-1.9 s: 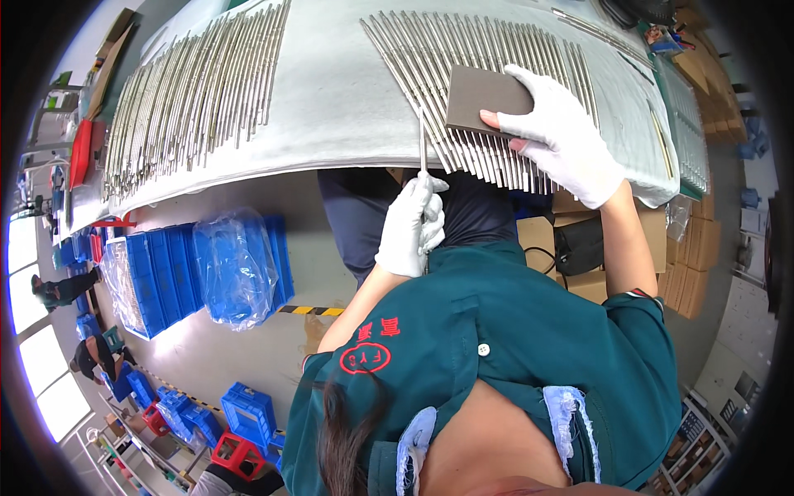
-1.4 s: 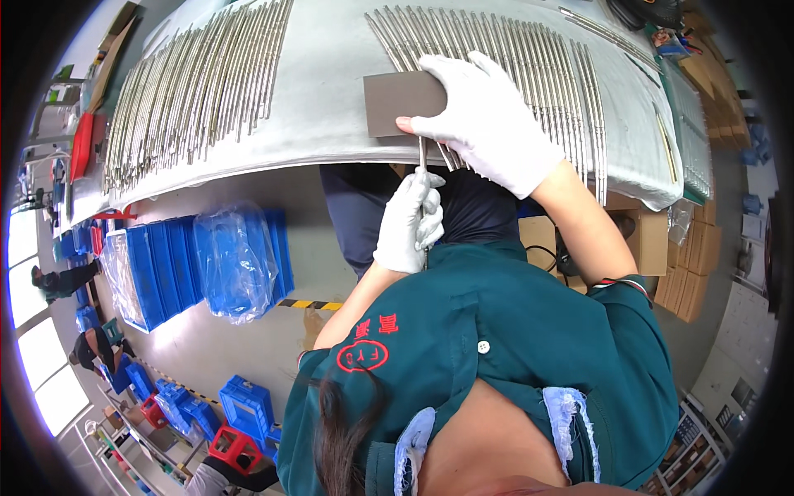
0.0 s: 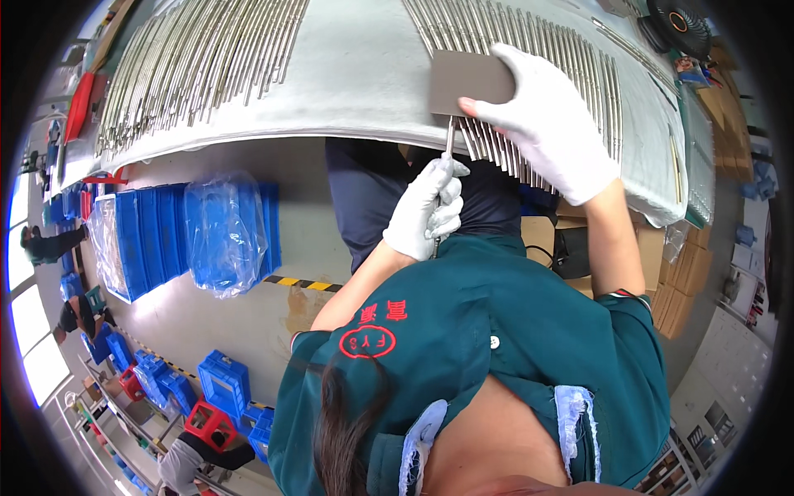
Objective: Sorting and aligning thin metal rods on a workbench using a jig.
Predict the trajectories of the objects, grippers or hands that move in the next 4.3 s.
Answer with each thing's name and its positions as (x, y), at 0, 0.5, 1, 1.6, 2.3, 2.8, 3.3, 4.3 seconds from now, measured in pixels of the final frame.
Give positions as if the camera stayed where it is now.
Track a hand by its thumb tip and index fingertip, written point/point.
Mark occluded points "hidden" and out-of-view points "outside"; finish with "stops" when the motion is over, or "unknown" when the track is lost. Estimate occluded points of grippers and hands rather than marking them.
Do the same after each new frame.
gray-brown sanding block: (471, 83) (534, 89) (430, 89) (662, 123) (658, 137) stops
thin metal rod: (448, 155) (441, 163) (438, 157) (426, 160) (246, 163) (403, 63) (431, 65) (449, 68)
row of thin metal rods: (527, 68) (527, 68) (527, 68) (527, 68) (527, 68) (527, 68) (551, 98) (542, 94)
left hand: (443, 158)/(462, 174) (427, 154)/(455, 170) (424, 153)/(442, 172) (408, 156)/(427, 177) (173, 182)/(199, 143) (380, 79)/(410, 63) (400, 68)/(435, 45) (523, 185)/(510, 197)
right hand: (497, 116)/(467, 97) (556, 134)/(532, 105) (469, 117)/(437, 101) (650, 142)/(666, 119) (564, 104)/(561, 66) (561, 107)/(559, 69) (562, 106)/(560, 70) (644, 135)/(670, 113)

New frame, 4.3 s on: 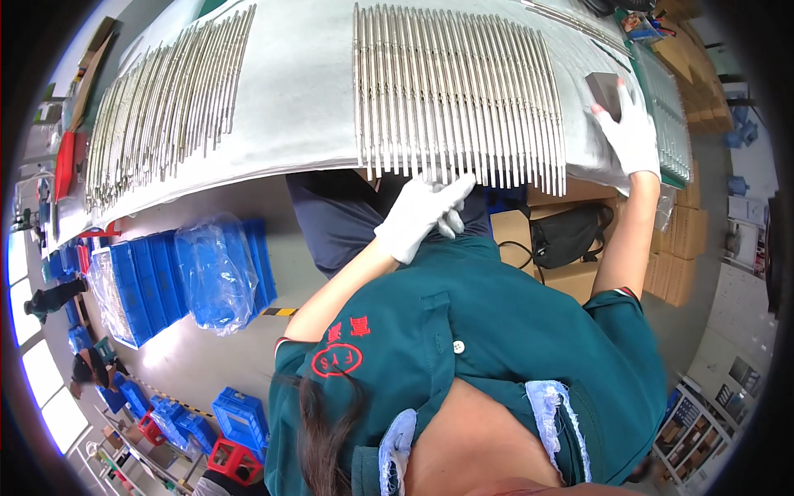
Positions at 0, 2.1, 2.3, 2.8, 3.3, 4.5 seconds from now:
gray-brown sanding block: (605, 94) (470, 140) (494, 137) (484, 141) (505, 139) (516, 175)
left hand: (470, 184)/(462, 199) (472, 185)/(474, 222) (469, 183)/(476, 221) (474, 184)/(477, 220) (465, 180)/(472, 218) (477, 195)/(478, 231)
right hand: (593, 102)/(616, 72) (507, 175)/(475, 149) (518, 175)/(486, 151) (514, 178)/(484, 150) (532, 178)/(505, 150) (555, 186)/(527, 156)

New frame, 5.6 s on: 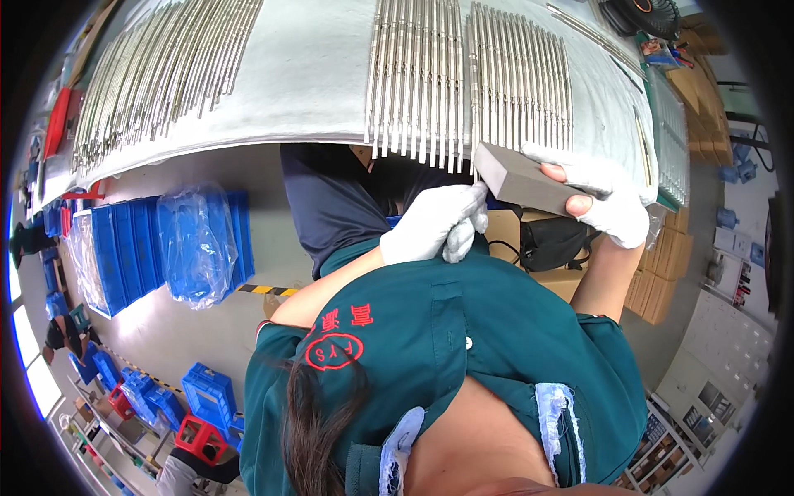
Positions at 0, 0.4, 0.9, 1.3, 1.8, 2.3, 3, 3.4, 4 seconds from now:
gray-brown sanding block: (527, 180) (555, 184) (518, 178) (627, 110) (661, 102) (654, 109) (643, 120) stops
left hand: (475, 185)/(478, 225) (474, 180)/(471, 222) (474, 180)/(476, 217) (473, 167)/(486, 197) (477, 160)/(496, 173) (366, 176)/(353, 160) (331, 181)/(322, 166) (354, 213)/(339, 185) (364, 219)/(358, 195)
right hand: (555, 211)/(535, 168) (594, 212)/(574, 167) (548, 222)/(528, 167) (623, 138)/(628, 107) (647, 115)/(665, 106) (632, 99)/(653, 73) (442, 200)/(456, 209) (453, 231)/(462, 227) (461, 221)/(473, 215)

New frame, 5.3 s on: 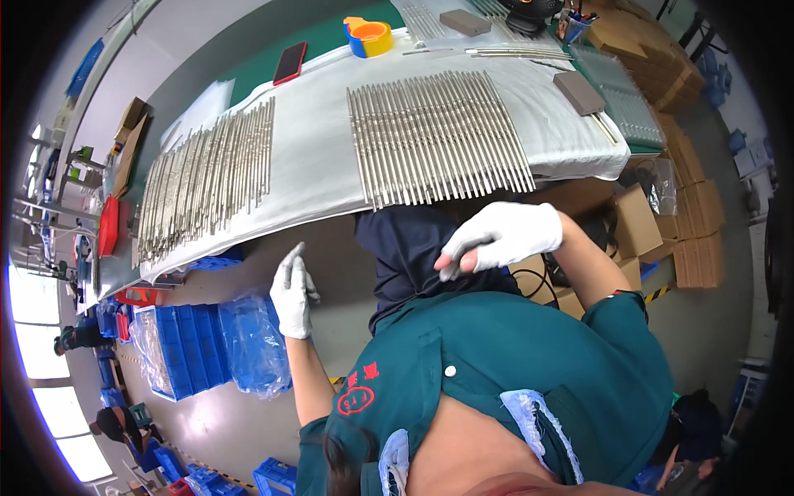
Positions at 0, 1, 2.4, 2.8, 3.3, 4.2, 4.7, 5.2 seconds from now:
row of thin metal rods: (435, 136) (435, 142) (464, 133) (466, 130) (467, 131) (466, 127) (464, 128) (473, 128)
left hand: (297, 258)/(299, 244) (361, 139)/(351, 127) (449, 229)/(428, 160) (463, 226)/(439, 155) (465, 217)/(440, 158) (466, 218)/(430, 156) (458, 223)/(426, 156) (453, 219)/(425, 153)
right hand: (466, 266)/(449, 263) (442, 153)/(421, 120) (514, 224)/(492, 156) (494, 229)/(469, 155) (475, 224)/(455, 158) (456, 218)/(444, 159) (552, 196)/(548, 118) (551, 209)/(551, 137)

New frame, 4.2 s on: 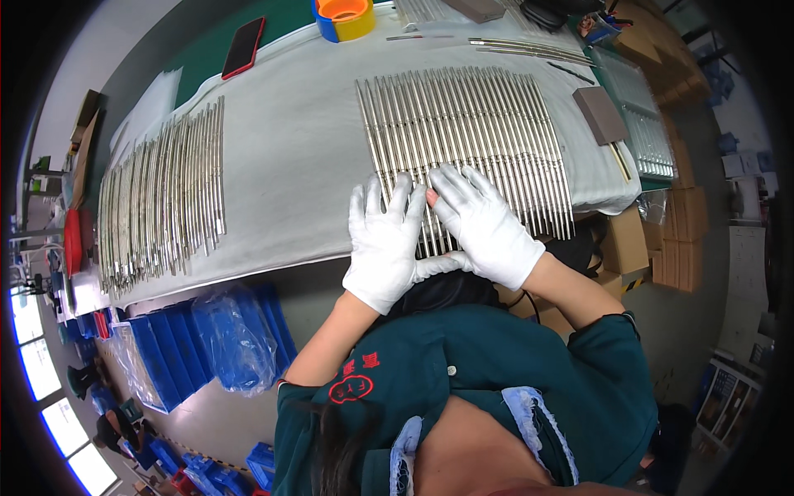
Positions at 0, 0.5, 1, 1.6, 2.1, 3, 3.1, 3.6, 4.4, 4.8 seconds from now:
row of thin metal rods: (465, 154) (466, 156) (481, 157) (472, 160) (461, 156) (478, 150) (469, 151) (473, 134) stops
left hand: (453, 261)/(416, 185) (444, 265)/(412, 185) (438, 260)/(411, 182) (441, 261)/(412, 185) (433, 245)/(407, 181) (419, 176)/(420, 138) (420, 180)/(422, 144) (201, 230)/(187, 225) (208, 226)/(198, 225) (191, 236)/(187, 249)
right hand: (442, 260)/(433, 191) (552, 249)/(564, 150) (547, 252)/(561, 171) (524, 264)/(531, 175) (518, 238)/(509, 160) (538, 156)/(533, 109) (506, 154)/(495, 100) (243, 211)/(218, 179) (241, 215)/(218, 193) (241, 216)/(219, 196)

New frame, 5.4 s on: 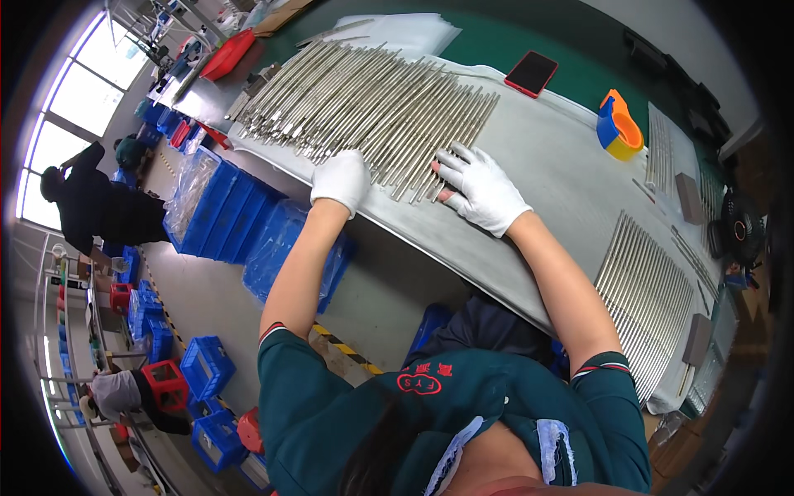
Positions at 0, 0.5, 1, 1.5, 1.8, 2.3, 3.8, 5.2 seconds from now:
thin metal rod: (382, 114) (402, 123) (522, 222) stops
pair of thin metal rods: hidden hidden hidden hidden hidden (408, 122) (388, 112) (517, 220)
left hand: (363, 163)/(355, 168) (371, 170)/(376, 184) (470, 233)/(459, 225) (418, 148)/(433, 131) (419, 142)/(429, 124) (434, 142)/(418, 118) (355, 157)/(349, 169) (424, 177)/(413, 177)
right hand: (442, 195)/(437, 163) (443, 184)/(444, 142) (498, 198)/(503, 168) unknown

